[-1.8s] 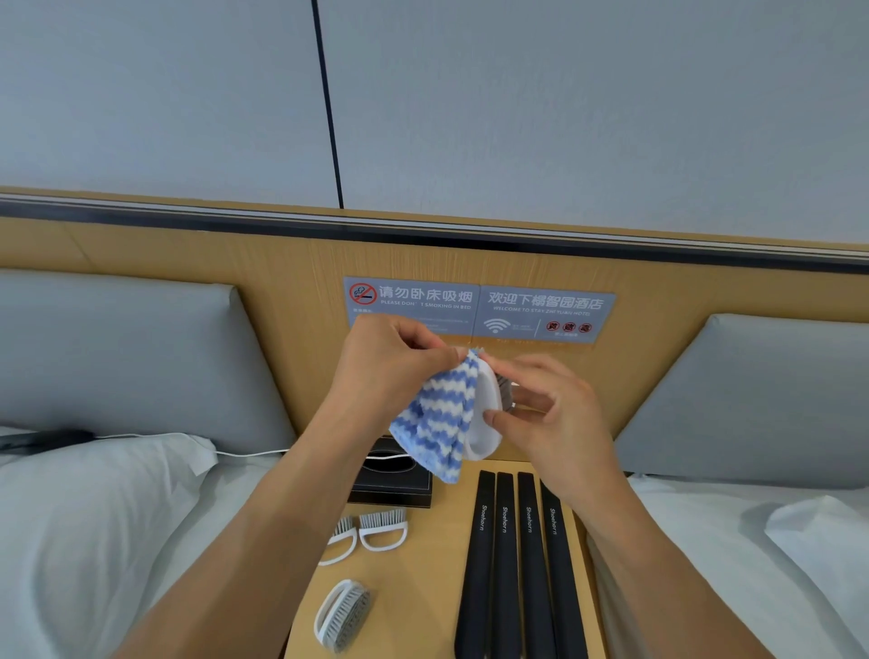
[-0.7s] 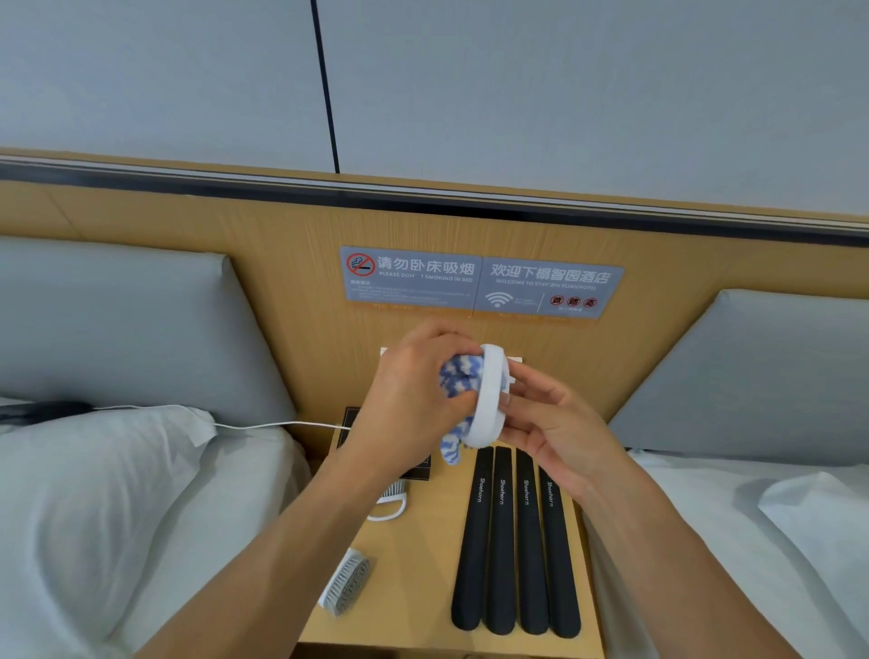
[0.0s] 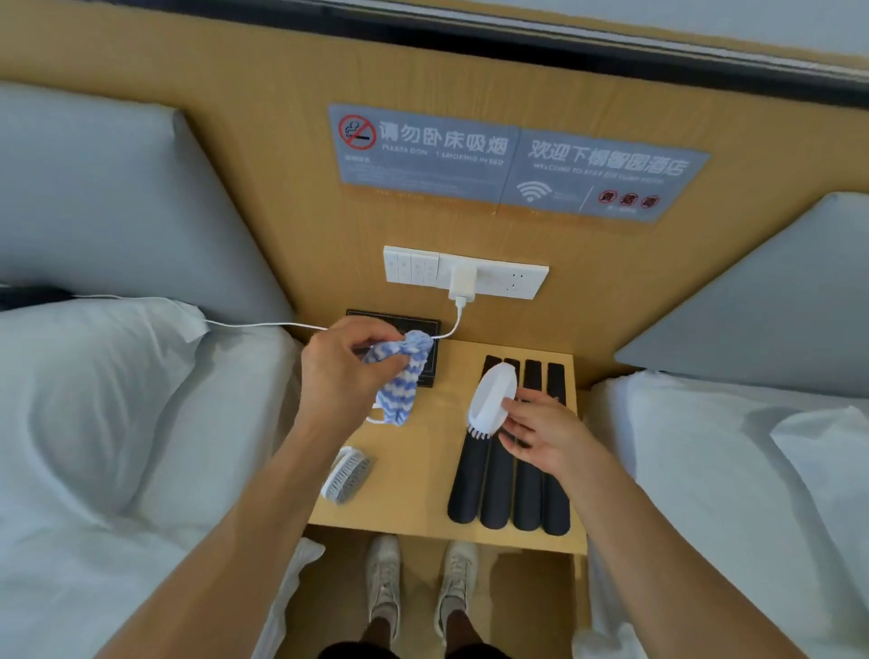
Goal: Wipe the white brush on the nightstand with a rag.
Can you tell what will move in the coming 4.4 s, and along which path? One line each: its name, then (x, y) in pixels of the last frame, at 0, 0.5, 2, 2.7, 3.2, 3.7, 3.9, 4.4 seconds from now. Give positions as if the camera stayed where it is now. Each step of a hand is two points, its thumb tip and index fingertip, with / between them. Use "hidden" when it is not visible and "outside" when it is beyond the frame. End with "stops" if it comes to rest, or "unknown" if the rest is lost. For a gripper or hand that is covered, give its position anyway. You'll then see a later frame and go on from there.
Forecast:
blue and white striped rag: (401, 374) (387, 410) (326, 447) (380, 372) (474, 287) (469, 317) (479, 321) (462, 286)
white scrub brush: (492, 398) (465, 393) (450, 383) stops
white scrub brush: hidden hidden (374, 404) (407, 379) (519, 286) (565, 279) (583, 268) (577, 256)
left hand: (401, 359)/(400, 342) (380, 401)/(378, 388) (320, 436)/(316, 427) (380, 347)/(373, 334) (496, 268)/(515, 244) (488, 290)/(526, 275) (494, 324)/(523, 266) (488, 287)/(499, 226)
right hand: (496, 410)/(504, 394) (469, 398)/(479, 388) (395, 408)/(386, 387) (425, 385)/(419, 341) (504, 305)/(506, 240) (533, 294)/(546, 235) (546, 288)/(563, 237) (531, 285)/(565, 215)

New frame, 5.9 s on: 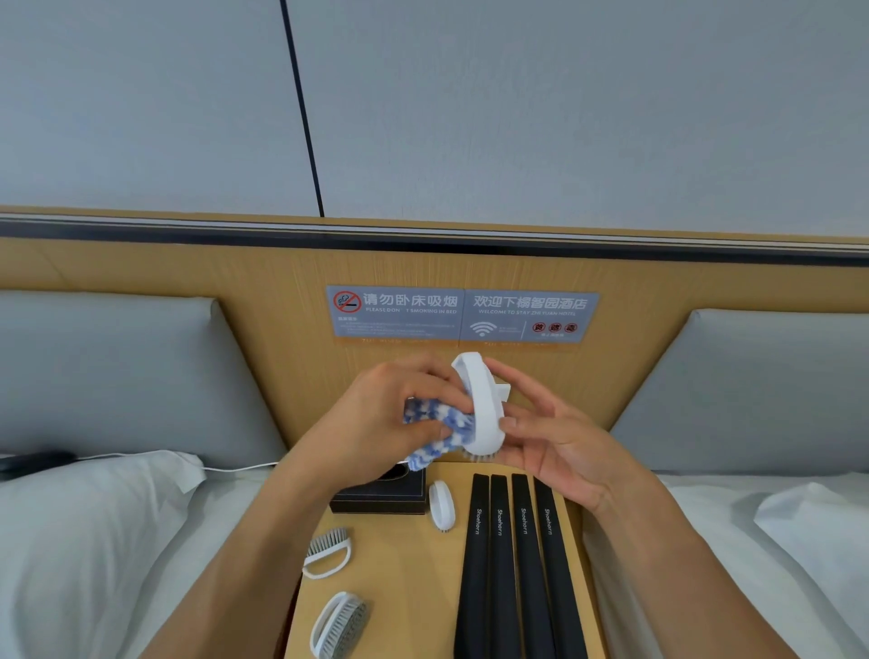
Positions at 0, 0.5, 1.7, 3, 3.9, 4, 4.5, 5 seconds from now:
blue and white striped rag: (437, 428) (439, 434) (437, 418) (437, 480) (371, 543) (367, 548) (352, 544) (304, 558)
white scrub brush: (481, 405) (481, 407) (472, 390) (470, 448) (440, 569) (436, 571) (430, 588) (430, 588)
left hand: (439, 423)/(471, 406) (455, 428)/(473, 402) (451, 375)/(446, 372) (459, 483)/(459, 452) (376, 525)/(367, 515) (372, 530)/(363, 519) (355, 528)/(351, 517) (300, 539)/(296, 534)
right hand: (490, 429)/(475, 366) (489, 433)/(472, 373) (476, 422)/(474, 338) (475, 472)/(466, 437) (449, 590)/(456, 581) (448, 587)/(454, 580) (451, 554)/(456, 537) (343, 593)/(372, 599)

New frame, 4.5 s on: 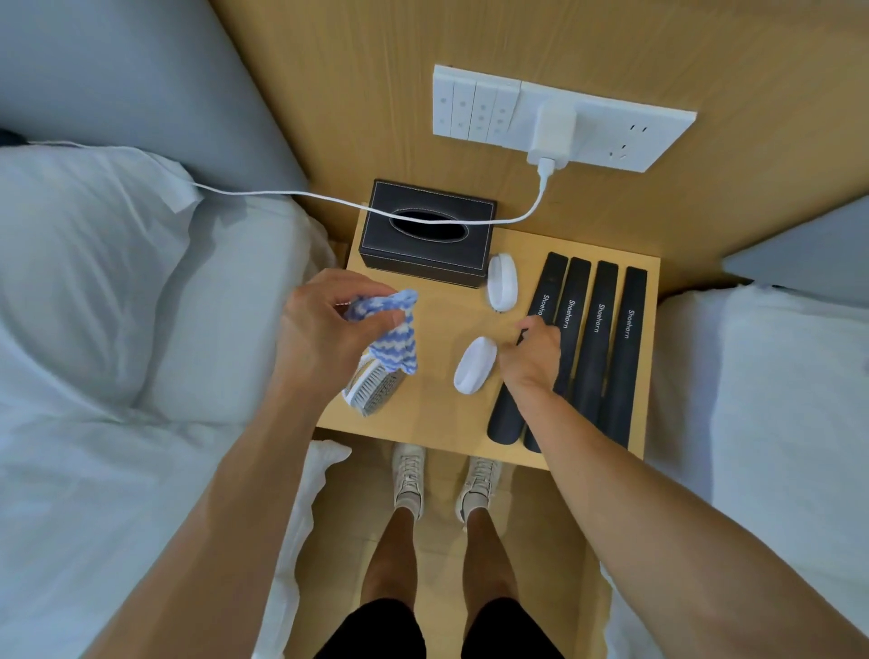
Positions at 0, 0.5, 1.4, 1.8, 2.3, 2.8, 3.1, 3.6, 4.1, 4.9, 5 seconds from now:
blue and white striped rag: (390, 329) (324, 331) (332, 310) (571, 222) hidden hidden hidden outside outside outside outside
white scrub brush: (373, 385) (373, 385) (417, 331) (581, 327) outside hidden hidden hidden outside hidden hidden
left hand: (395, 309)/(390, 292) (318, 306)/(313, 299) (336, 272)/(336, 257) (666, 153)/(694, 109) unknown
right hand: (508, 343)/(517, 325) (376, 357)/(409, 365) (433, 331)/(429, 299) (595, 263)/(582, 205) outside unknown

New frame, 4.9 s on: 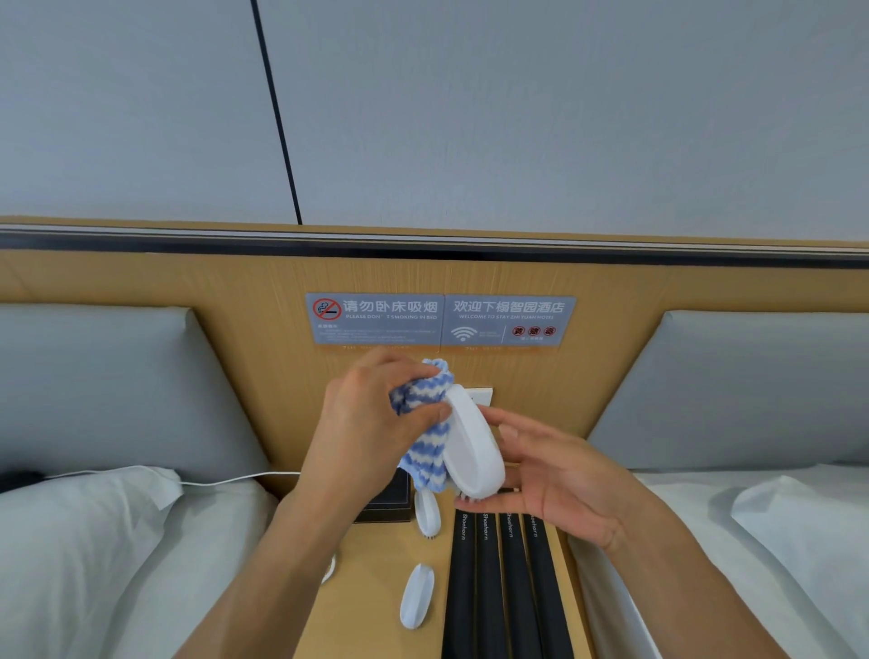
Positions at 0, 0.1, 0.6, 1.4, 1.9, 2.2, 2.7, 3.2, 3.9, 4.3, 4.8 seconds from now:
blue and white striped rag: (424, 421) (423, 420) (438, 444) (451, 471) (461, 476) (458, 476) (454, 475) (443, 470) (439, 470) (442, 471) (448, 487)
white scrub brush: (472, 443) (470, 446) (477, 434) (491, 440) (481, 427) (479, 423) (475, 413) (468, 404) (472, 414) (473, 409) (484, 434)
left hand: (446, 406)/(437, 367) (443, 405)/(442, 368) (452, 431)/(465, 403) (467, 482)/(498, 437) (489, 475)/(476, 427) (482, 471)/(471, 419) (469, 468)/(456, 430) (459, 455)/(447, 429) (451, 437)/(449, 446) (467, 451)/(442, 436) (475, 498)/(469, 449)
right hand: (486, 437)/(460, 411) (481, 449)/(462, 409) (488, 450)/(470, 390) (497, 450)/(477, 395) (484, 444)/(472, 392) (479, 437)/(473, 389) (471, 436)/(479, 377) (473, 432)/(469, 365) (483, 438)/(467, 383) (473, 448)/(477, 372) (482, 459)/(476, 414)

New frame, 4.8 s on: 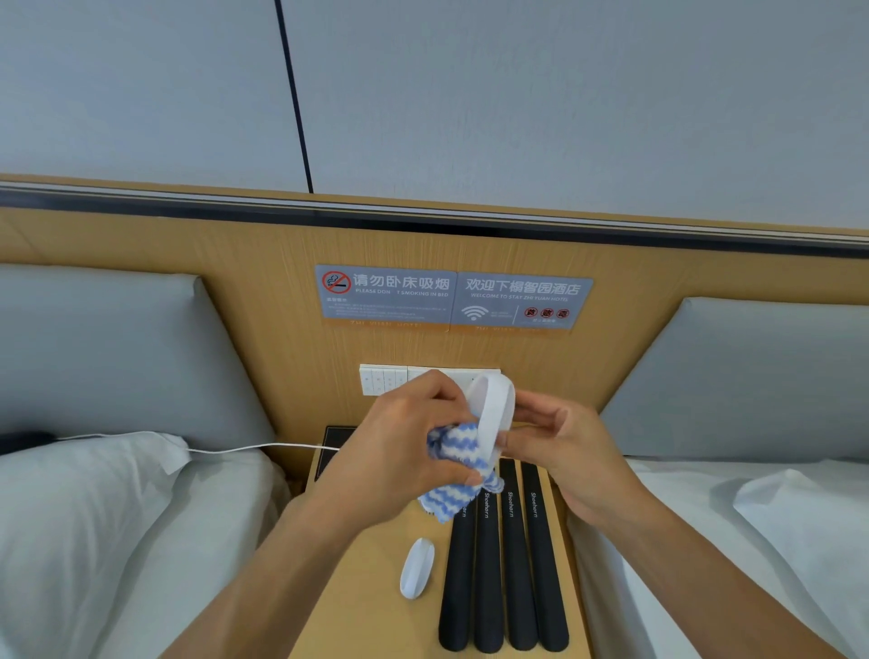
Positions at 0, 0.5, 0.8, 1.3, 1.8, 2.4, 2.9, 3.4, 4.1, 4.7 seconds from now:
blue and white striped rag: (456, 465) (435, 468) (408, 501) (365, 577) (356, 581) (351, 580) (300, 592) (256, 586) (379, 433) (499, 376)
white scrub brush: (493, 414) (488, 455) (481, 534) (428, 629) (420, 606) stops
white scrub brush: (326, 537) (326, 537) (326, 537) (326, 537) (326, 537) (326, 537) (239, 486) (188, 480) (403, 456) (531, 394)
left hand: (483, 477)/(479, 428) (439, 479)/(447, 443) (414, 509)/(416, 474) (372, 579)/(371, 546) (360, 582)/(362, 551) (357, 578)/(354, 550) (304, 586)/(298, 566) (263, 573)/(247, 556) (378, 424)/(391, 391) (508, 365)/(520, 331)
right hand: (491, 439)/(487, 394) (495, 467)/(490, 436) (484, 547)/(492, 519) (426, 644)/(433, 643) (423, 629)/(436, 631) (436, 561)/(435, 554) (329, 528)/(319, 505) (319, 538)/(321, 522) (412, 456)/(408, 417) (536, 395)/(526, 364)

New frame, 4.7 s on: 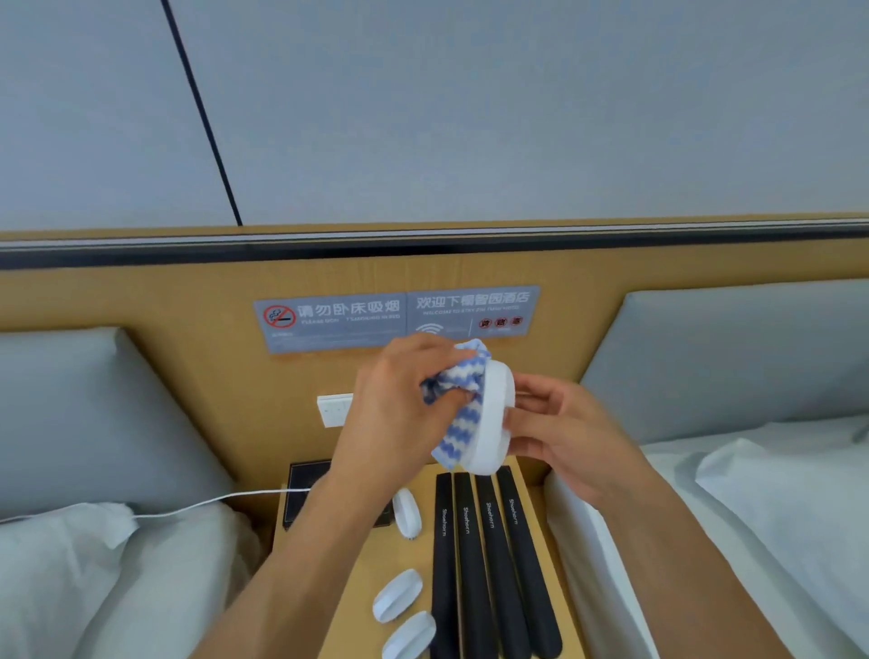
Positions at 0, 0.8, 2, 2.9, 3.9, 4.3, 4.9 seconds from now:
blue and white striped rag: (456, 402) (474, 409) (400, 383) (433, 440) (456, 462) (451, 456) (443, 436)
white scrub brush: (490, 417) (522, 412) (462, 397) (476, 423) (479, 407) (495, 416) (489, 399)
left hand: (463, 389)/(472, 352) (474, 399)/(511, 371) (417, 368)/(410, 343) (438, 426)/(463, 394) (491, 451)/(472, 417) (469, 463)/(457, 399) (466, 416)/(455, 397)
right hand: (496, 416)/(483, 383) (507, 410)/(505, 361) (495, 378)/(460, 376) (483, 423)/(466, 378) (485, 419)/(474, 393) (488, 432)/(488, 379) (473, 422)/(488, 343)

